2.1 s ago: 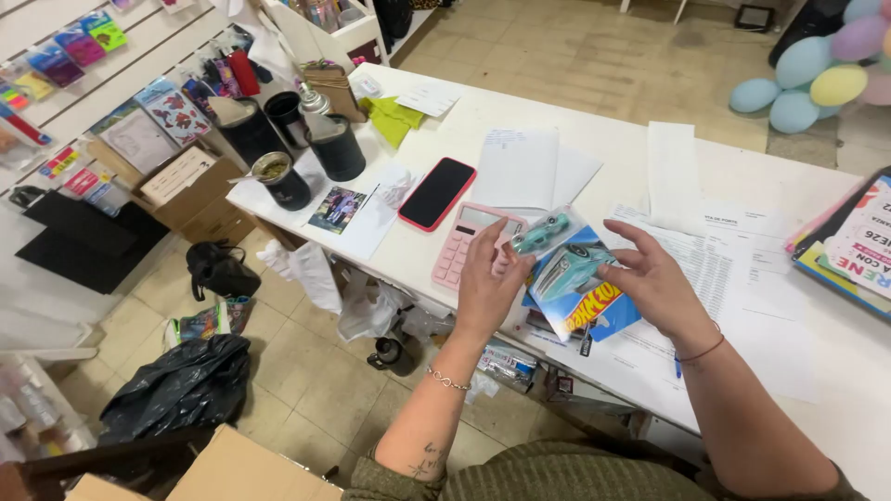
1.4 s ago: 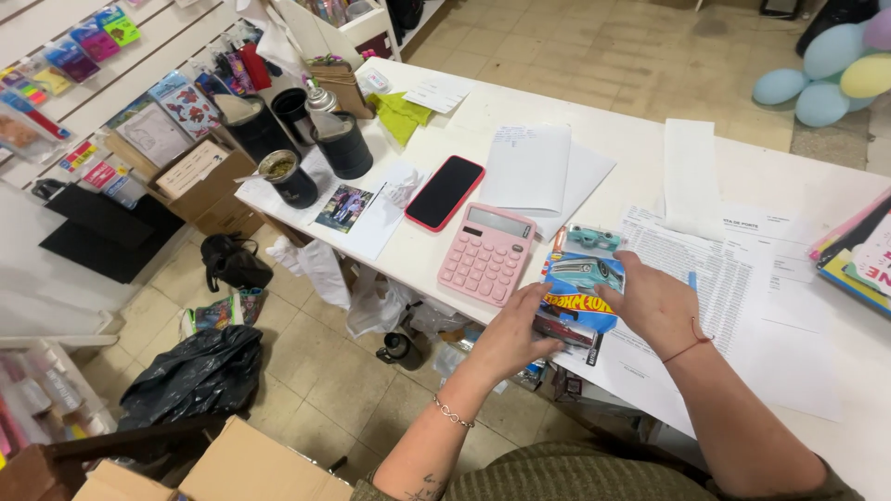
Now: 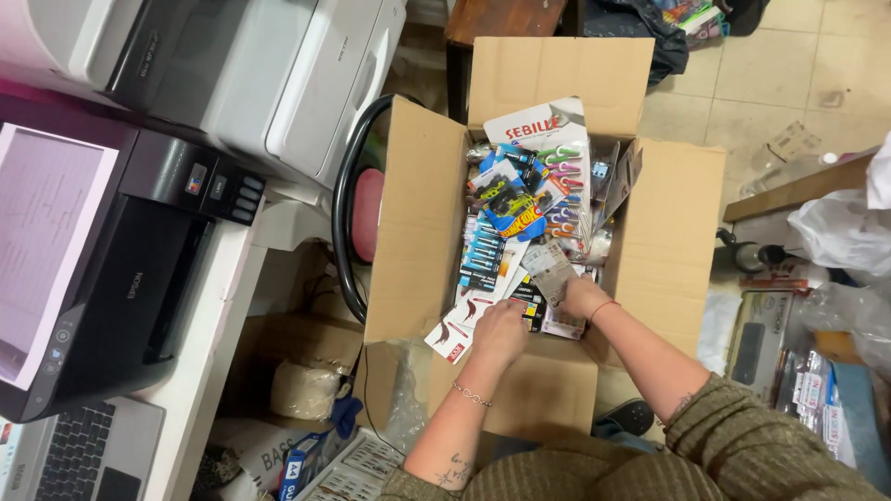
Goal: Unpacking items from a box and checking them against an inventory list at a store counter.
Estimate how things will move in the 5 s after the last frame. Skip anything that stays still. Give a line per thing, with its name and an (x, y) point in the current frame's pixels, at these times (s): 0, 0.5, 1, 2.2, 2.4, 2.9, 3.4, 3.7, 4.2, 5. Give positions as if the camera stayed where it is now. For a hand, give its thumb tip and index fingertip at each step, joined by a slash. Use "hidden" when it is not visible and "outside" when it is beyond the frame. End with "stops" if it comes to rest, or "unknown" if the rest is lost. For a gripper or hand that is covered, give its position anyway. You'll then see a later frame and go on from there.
Hot Wheels pack with silver car: (548, 270) (557, 284) outside outside outside stops
Hot Wheels pack with light blue truck: hidden hidden hidden hidden hidden hidden (609, 214) (591, 195) (572, 205) outside
left hand: (524, 324)/(524, 307) (532, 296)/(507, 251) (769, 263)/(798, 258) outside outside (794, 396)/(790, 360) (589, 300)/(591, 282) (577, 259)/(577, 237) (553, 223)/(554, 200) outside
right hand: (559, 305)/(569, 287) (595, 306)/(587, 287) outside outside outside (811, 388)/(801, 362) (606, 296)/(596, 279) (582, 258)/(578, 232) (566, 275)/(587, 230) outside

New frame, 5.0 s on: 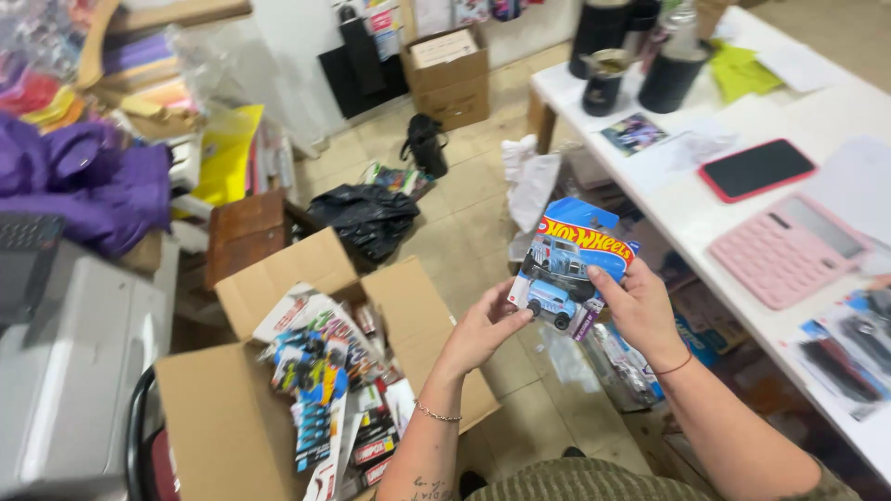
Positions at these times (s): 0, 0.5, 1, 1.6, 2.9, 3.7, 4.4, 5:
Hot Wheels pack with light blue truck: (571, 266) outside outside hidden hidden hidden (839, 303) (839, 303)
Hot Wheels pack with black buggy: hidden hidden hidden hidden (409, 303) outside outside hidden
left hand: (538, 318)/(519, 280) (813, 335)/(783, 292) (873, 347)/(860, 293) (554, 305)/(555, 288) (410, 339)/(405, 317) (822, 293)/(794, 244) (858, 277)/(874, 253) (579, 305)/(577, 294)
right hand: (587, 268)/(590, 271) outside outside (555, 283)/(551, 279) (422, 344)/(412, 311) outside outside (548, 263)/(541, 239)

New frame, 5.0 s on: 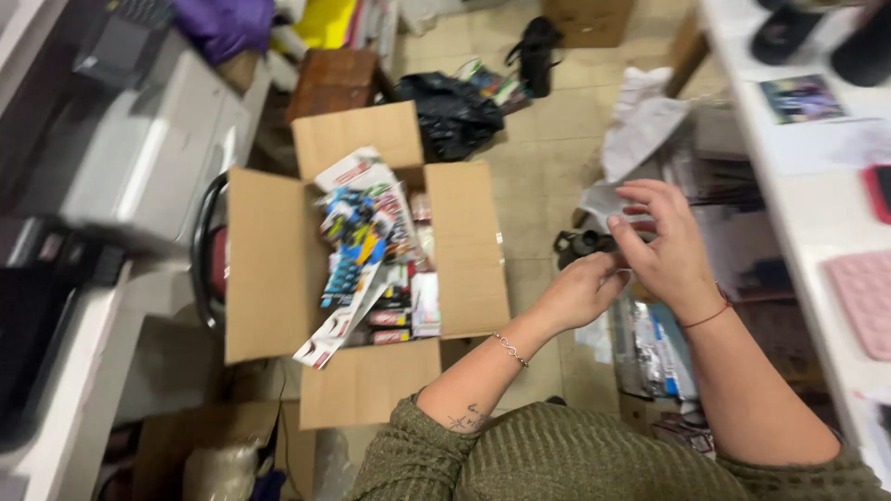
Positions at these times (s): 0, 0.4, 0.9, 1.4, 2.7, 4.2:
Hot Wheels pack with lime green jeep: (355, 230) (355, 230) (351, 238) (342, 240) outside hidden
left hand: (624, 278)/(628, 267) (470, 304)/(468, 301) (366, 291)/(365, 283) (356, 289)/(354, 279) outside (498, 238)/(507, 229)
right hand: (613, 220)/(619, 191) (439, 277)/(434, 268) (377, 281)/(380, 268) (373, 260)/(369, 251) outside (493, 236)/(500, 223)

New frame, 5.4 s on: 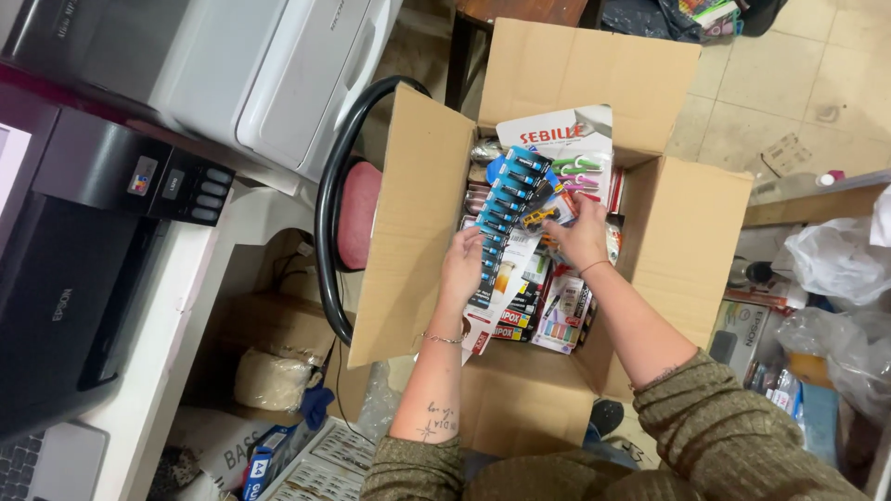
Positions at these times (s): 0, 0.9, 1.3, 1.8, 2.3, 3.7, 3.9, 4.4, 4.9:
Hot Wheels pack with orange SUV: (548, 206) (603, 201) (746, 267) outside hidden hidden hidden hidden hidden
blue strip of carded tubes: (501, 216) (494, 246) (516, 258) (516, 258) hidden hidden hidden hidden hidden
Sebille card of colorful clips: (571, 160) (607, 152) (558, 189) (558, 189) hidden hidden hidden hidden hidden
left hand: (478, 243)/(479, 230) (541, 253)/(538, 240) (698, 273)/(654, 250) outside outside outside outside outside outside
right hand: (542, 224)/(573, 195) (635, 218)/(648, 217) (778, 301)/(778, 269) outside outside outside outside outside outside

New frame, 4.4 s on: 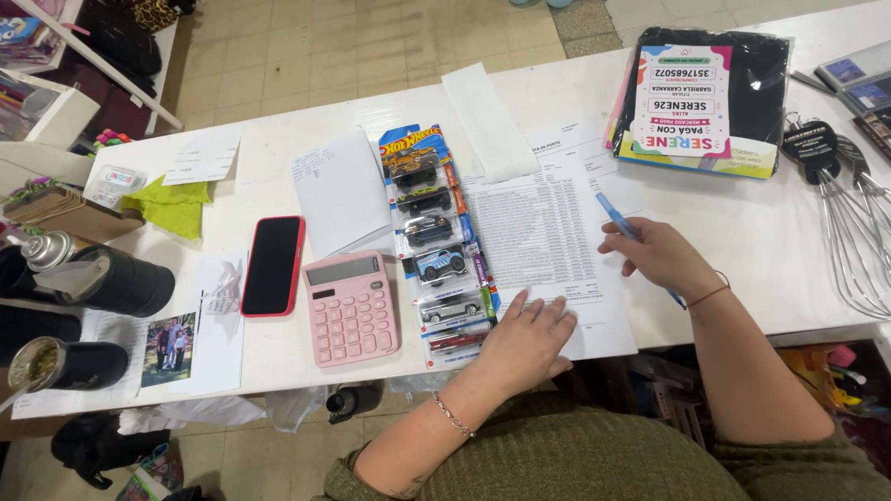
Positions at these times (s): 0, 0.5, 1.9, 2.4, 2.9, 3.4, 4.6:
blue ballpoint pen: (639, 246) (642, 254) (586, 244) (579, 254) (578, 252) (577, 249) (594, 218)
printed inventory sheet: (546, 257) (555, 250) (573, 244) stops
left hand: (567, 364)/(569, 313) (582, 353)/(555, 317) (548, 337)/(516, 306) (546, 335)/(518, 307) (542, 333)/(516, 307) (541, 334)/(516, 309) (530, 349)/(531, 331)
right hand: (608, 237)/(609, 234) (610, 260)/(620, 267) (593, 240)/(589, 242) (592, 250)/(585, 251) (592, 248)/(584, 249) (590, 247)/(585, 243) (639, 195)/(608, 202)

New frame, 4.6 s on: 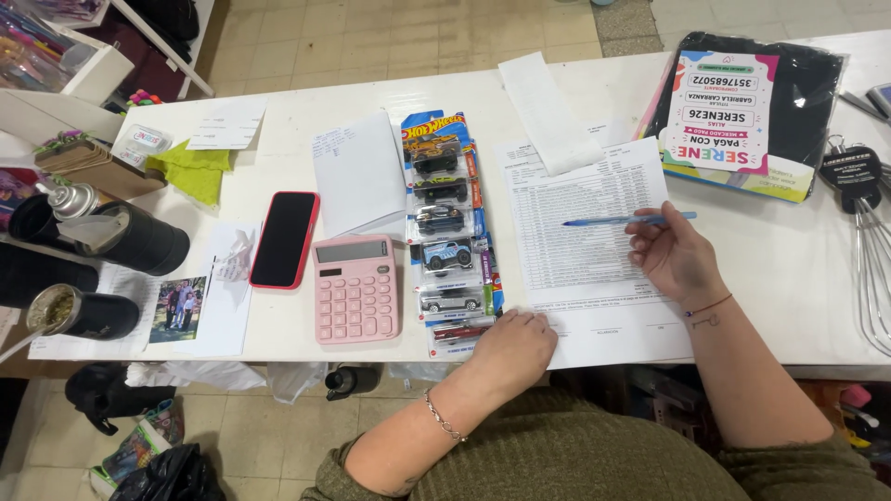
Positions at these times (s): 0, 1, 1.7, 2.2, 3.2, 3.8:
blue ballpoint pen: (629, 220) (649, 218) (691, 230) (706, 224) (717, 193) (717, 196)
printed inventory sheet: (599, 250) (599, 250) (601, 256) (618, 198) (639, 113) (642, 113)
left hand: (543, 349)/(546, 331) (550, 353)/(546, 355) (553, 353)/(555, 349) (521, 232)/(520, 223) (554, 334)/(539, 287) (554, 331)/(539, 288)
right hand: (673, 203)/(640, 207) (689, 201)/(662, 207) (709, 220)/(699, 219) (666, 247)/(678, 217) (682, 161)/(698, 173) (684, 160)/(702, 175)

